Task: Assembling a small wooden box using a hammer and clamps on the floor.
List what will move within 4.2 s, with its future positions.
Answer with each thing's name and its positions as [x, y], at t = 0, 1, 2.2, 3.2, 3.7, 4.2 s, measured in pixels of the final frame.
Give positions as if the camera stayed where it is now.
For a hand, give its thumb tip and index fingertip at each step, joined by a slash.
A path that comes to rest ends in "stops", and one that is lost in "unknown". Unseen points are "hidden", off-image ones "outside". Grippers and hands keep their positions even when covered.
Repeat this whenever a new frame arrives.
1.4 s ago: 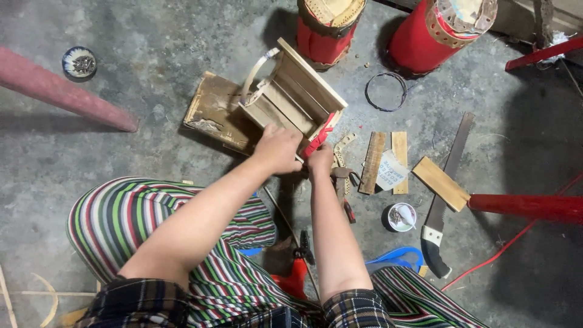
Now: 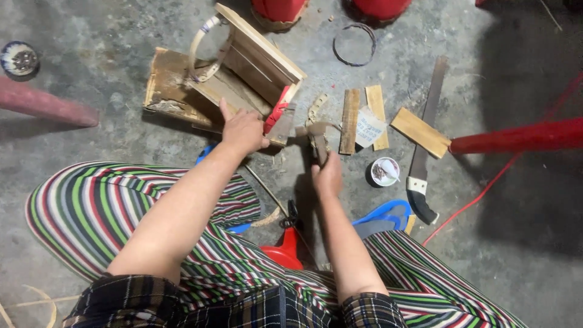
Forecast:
curved wooden slat frame with hoops: [244, 75] [242, 71] [245, 77] [243, 86] [241, 86] [246, 95]
claw hammer: [318, 146] [297, 139] [301, 137] [292, 117] [285, 99] [295, 95]
left hand: [270, 141]/[261, 130] [267, 142]/[259, 128] [269, 140]/[265, 133] [282, 130]/[278, 118] [231, 97]/[236, 99] [204, 85]/[196, 87]
right hand: [315, 166]/[328, 153] [289, 144]/[301, 129] [298, 150]/[310, 138] [275, 127]/[301, 104] [282, 117]/[289, 110] [290, 113]/[301, 105]

